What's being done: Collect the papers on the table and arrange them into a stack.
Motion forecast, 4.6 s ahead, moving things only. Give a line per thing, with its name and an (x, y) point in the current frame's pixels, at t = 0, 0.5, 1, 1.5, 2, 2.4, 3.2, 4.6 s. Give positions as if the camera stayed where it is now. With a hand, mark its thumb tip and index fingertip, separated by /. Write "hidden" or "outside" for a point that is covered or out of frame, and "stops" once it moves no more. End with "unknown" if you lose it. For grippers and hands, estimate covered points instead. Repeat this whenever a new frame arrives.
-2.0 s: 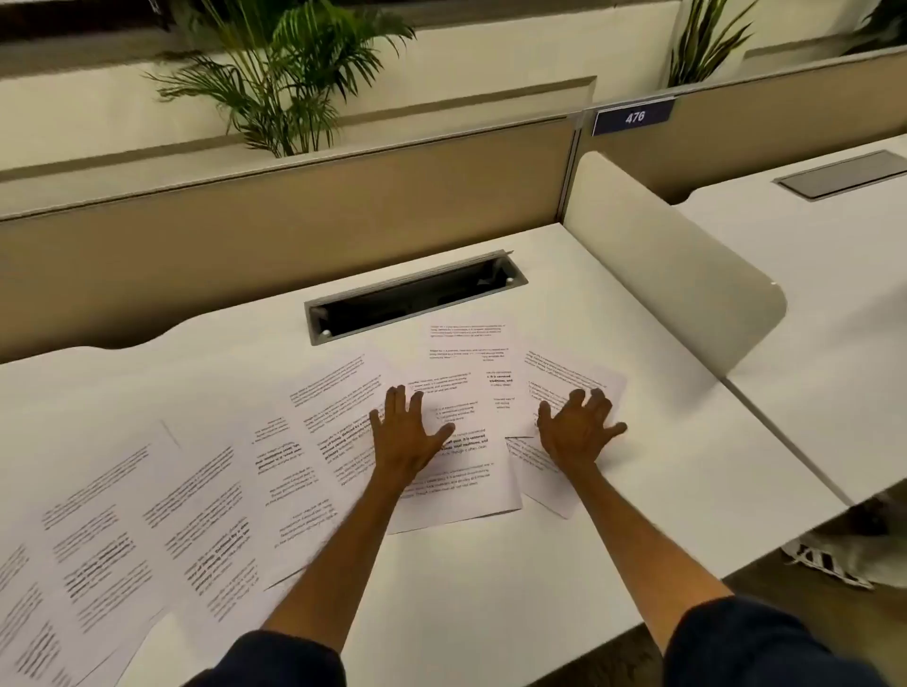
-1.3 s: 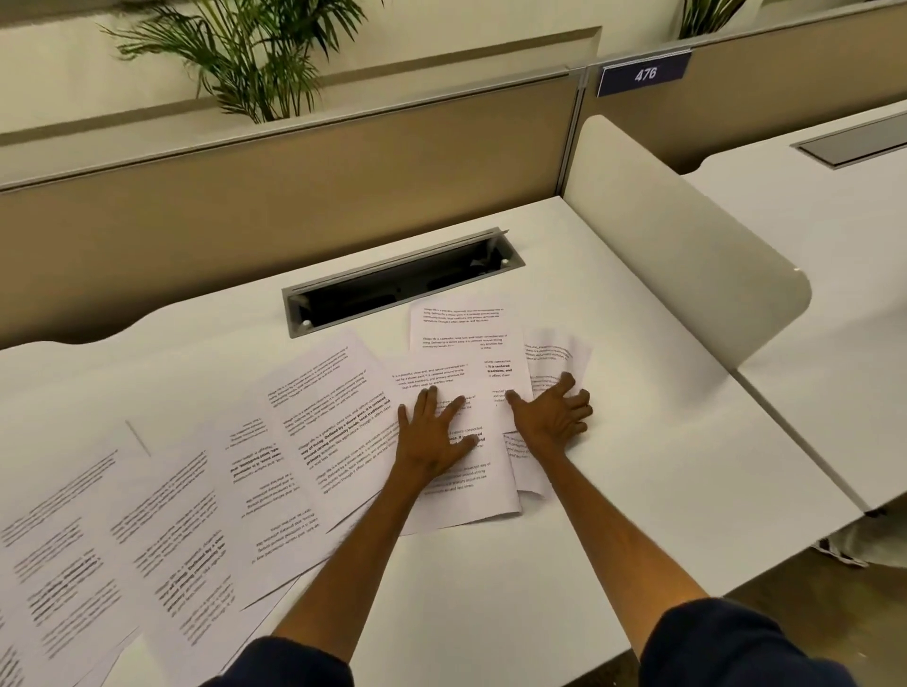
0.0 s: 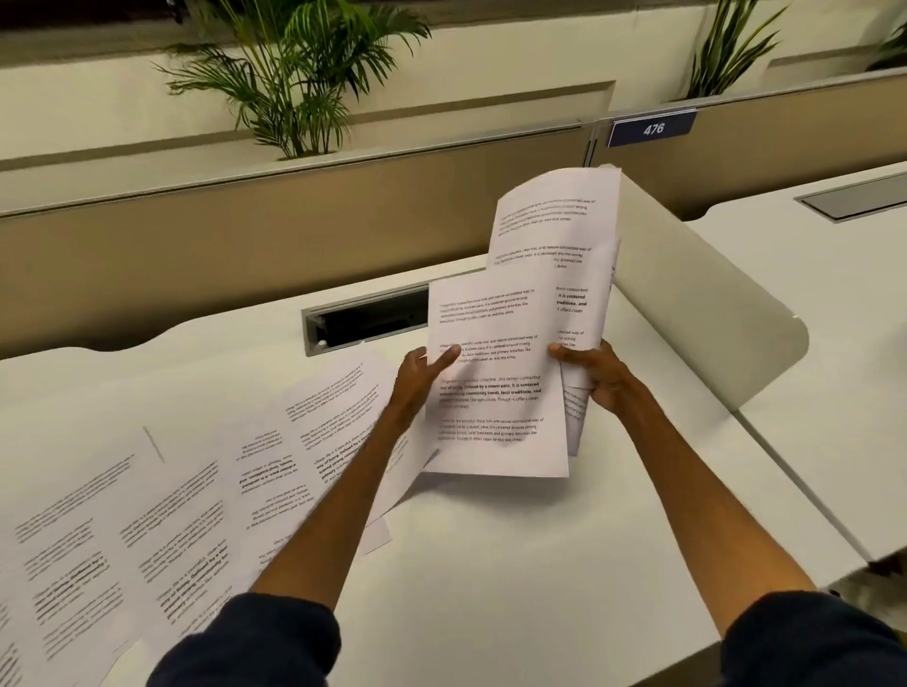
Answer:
stack of printed papers: (513, 340) (506, 338) (465, 367) (463, 373) (464, 390) (447, 369) (393, 389) (131, 511)
small bunch of printed sheets: (337, 432) (337, 432) (337, 432) (337, 432) (337, 432) (337, 432) (337, 432) (217, 505)
left hand: (457, 350)/(438, 350) (472, 356)/(460, 340) (437, 368)/(427, 355) (426, 380)/(421, 355) (435, 374)/(421, 354) (413, 361)/(397, 344) (345, 385)/(338, 372) (66, 529)/(56, 513)
right hand: (547, 354)/(543, 335) (540, 357)/(528, 337) (502, 378)/(509, 356) (515, 388)/(505, 352) (491, 378)/(509, 352) (483, 370)/(495, 345) (431, 378)/(437, 366) (303, 487)/(330, 465)

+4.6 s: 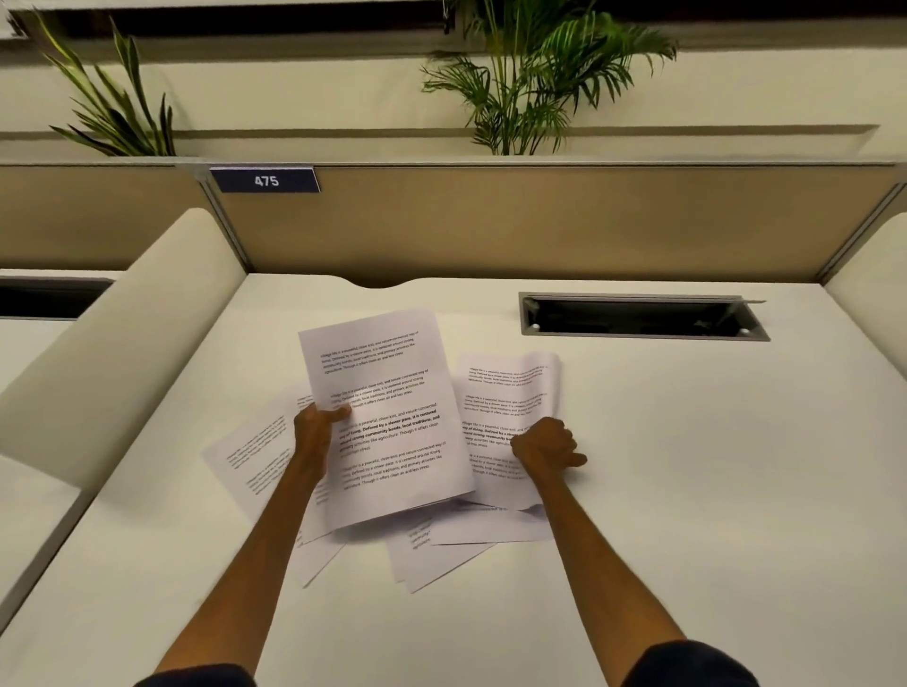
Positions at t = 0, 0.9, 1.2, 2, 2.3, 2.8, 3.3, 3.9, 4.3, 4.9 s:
stack of printed papers: (388, 416) (416, 409) (443, 378) (429, 365) (422, 370) (423, 373) (318, 336) (235, 371) stops
small bunch of printed sheets: (503, 432) (524, 265) (459, 344) hidden hidden hidden hidden hidden hidden hidden
fanned bunch of printed sheets: (281, 467) (281, 467) (281, 467) (281, 467) (281, 467) (281, 467) (386, 486) (355, 478) (354, 478) (388, 432)
left hand: (351, 413)/(341, 398) (378, 401)/(375, 386) (384, 367)/(397, 377) (392, 371)/(379, 351) (386, 367)/(373, 347) (389, 386)/(379, 376) (286, 361)/(273, 351) (216, 406)/(193, 392) (217, 400)/(196, 387) (226, 405)/(205, 393)
right hand: (518, 449)/(542, 438) (511, 305)/(519, 284) (480, 376)/(492, 356) (459, 374)/(476, 342) (453, 369)/(464, 346) (452, 398)/(464, 378) (416, 479)/(478, 441) (377, 463)/(433, 434) (376, 463)/(409, 439) (402, 436)/(422, 423)

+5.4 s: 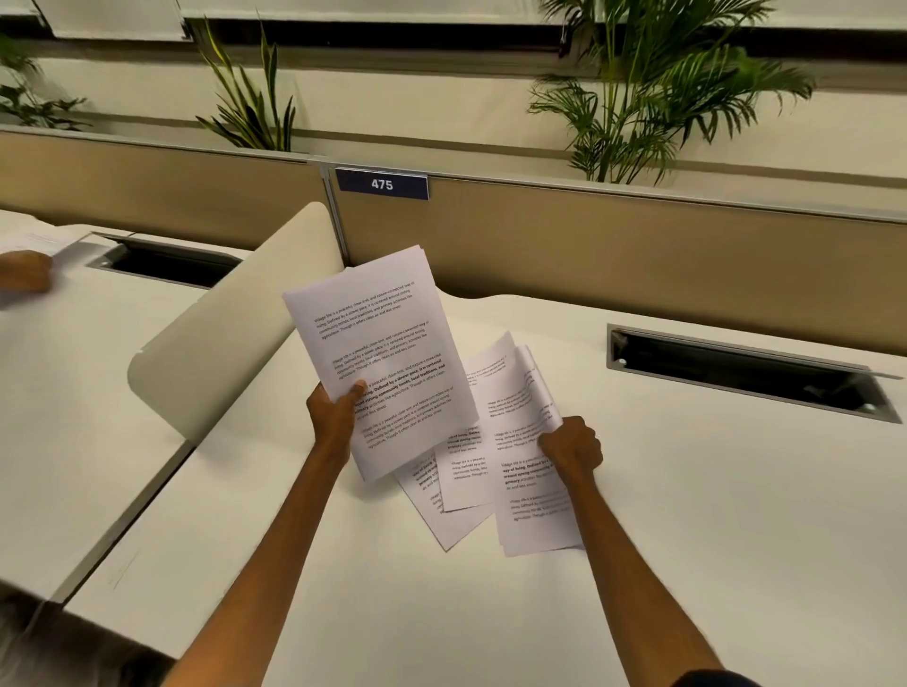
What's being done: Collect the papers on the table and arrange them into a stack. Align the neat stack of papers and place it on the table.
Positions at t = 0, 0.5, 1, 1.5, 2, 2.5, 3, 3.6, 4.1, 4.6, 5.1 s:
stack of printed papers: (385, 361) (409, 373) (432, 390) (482, 416) (497, 468) (499, 472) (494, 405) (498, 394) (496, 394) (510, 389) (519, 379)
fanned bunch of printed sheets: (507, 450) (569, 348) (555, 346) (527, 424) hidden hidden hidden hidden hidden hidden hidden
left hand: (365, 386)/(350, 373) (384, 391)/(371, 378) (406, 390)/(408, 375) (415, 367)/(422, 399) (440, 445)/(435, 434) (448, 430)/(441, 433) (452, 405)/(447, 385) (457, 363)/(432, 337) (461, 383)/(446, 366) (467, 373)/(455, 355) (461, 369)/(458, 365)
right hand: (543, 438)/(558, 432) (612, 363)/(625, 367) (613, 372)/(625, 363) (567, 438)/(573, 430) (555, 476)/(566, 466) (532, 458)/(575, 448) (527, 419)/(545, 397) (531, 386)/(544, 367) (523, 400)/(537, 382) (540, 385)/(558, 366) (575, 391)/(579, 388)

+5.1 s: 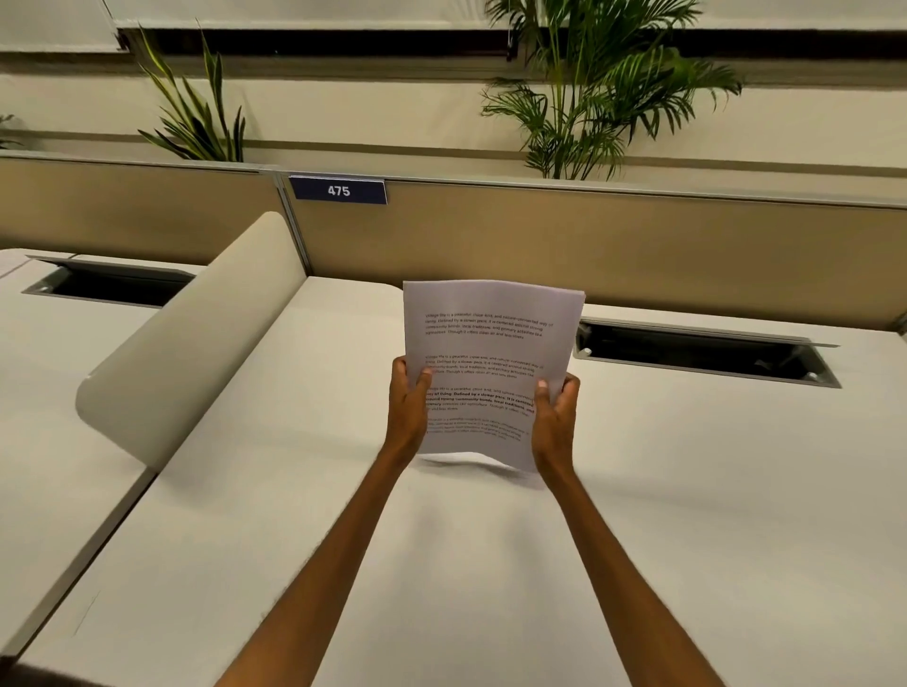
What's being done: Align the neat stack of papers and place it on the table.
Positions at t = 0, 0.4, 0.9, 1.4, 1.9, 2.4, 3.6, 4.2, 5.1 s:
stack of printed papers: (488, 374) (490, 385) (481, 342) (521, 378) (522, 405) (528, 416) (535, 356) (533, 388) (491, 350)
left hand: (429, 368)/(426, 365) (436, 389)/(432, 383) (447, 385)/(433, 364) (419, 392)/(411, 361) (442, 391)/(432, 371) (450, 417)/(440, 393) (486, 426)/(475, 401) (489, 381)/(480, 359) (478, 403)/(467, 386)
right hand: (542, 381)/(546, 378) (543, 405)/(544, 395) (546, 419)/(561, 402) (584, 406)/(586, 390) (585, 418)/(592, 404) (586, 438)/(597, 423) (557, 405)/(567, 392) (555, 406)/(565, 391) (552, 418)/(567, 397)

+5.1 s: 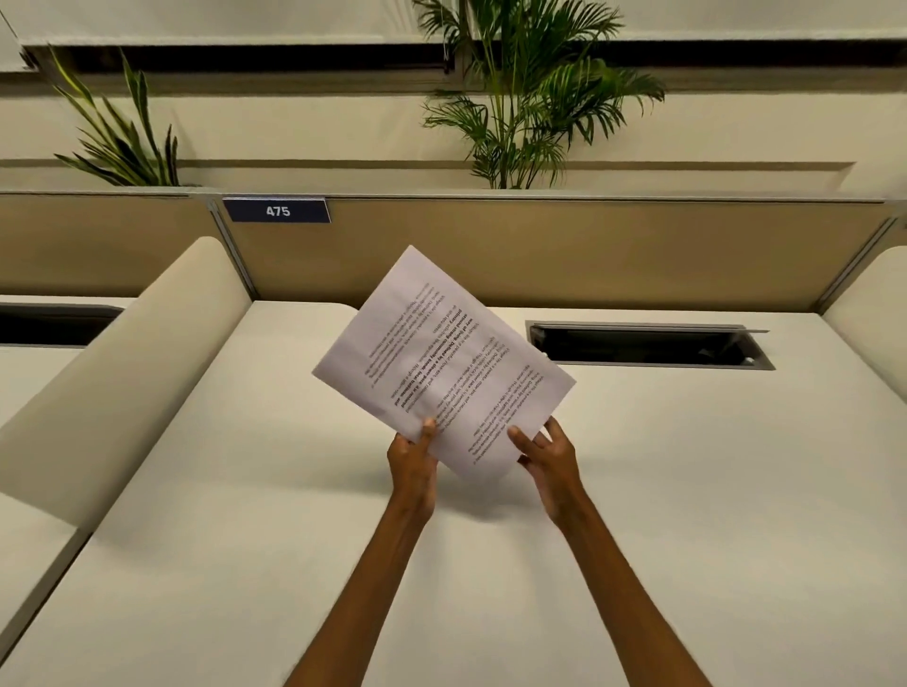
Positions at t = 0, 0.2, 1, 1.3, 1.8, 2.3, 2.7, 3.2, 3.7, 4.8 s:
stack of printed papers: (445, 365) (454, 368) (470, 422) (472, 428) (471, 434) (464, 393) (466, 403) (464, 426) (405, 425) (334, 365)
left hand: (436, 421)/(425, 404) (442, 424)/(430, 403) (375, 414)/(380, 412) (378, 435)/(384, 432) (377, 447)/(381, 448) (410, 473)/(406, 455) (336, 458)/(383, 447) (400, 442)/(405, 432) (343, 437)/(346, 440) (291, 367)/(288, 367)
right hand: (511, 429)/(525, 406) (522, 413)/(527, 394) (543, 419)/(549, 403) (541, 433)/(548, 416) (543, 435)/(550, 419) (486, 430)/(485, 427) (496, 409)/(500, 408) (503, 425)/(508, 422) (443, 424)/(449, 415) (370, 364)/(381, 366)

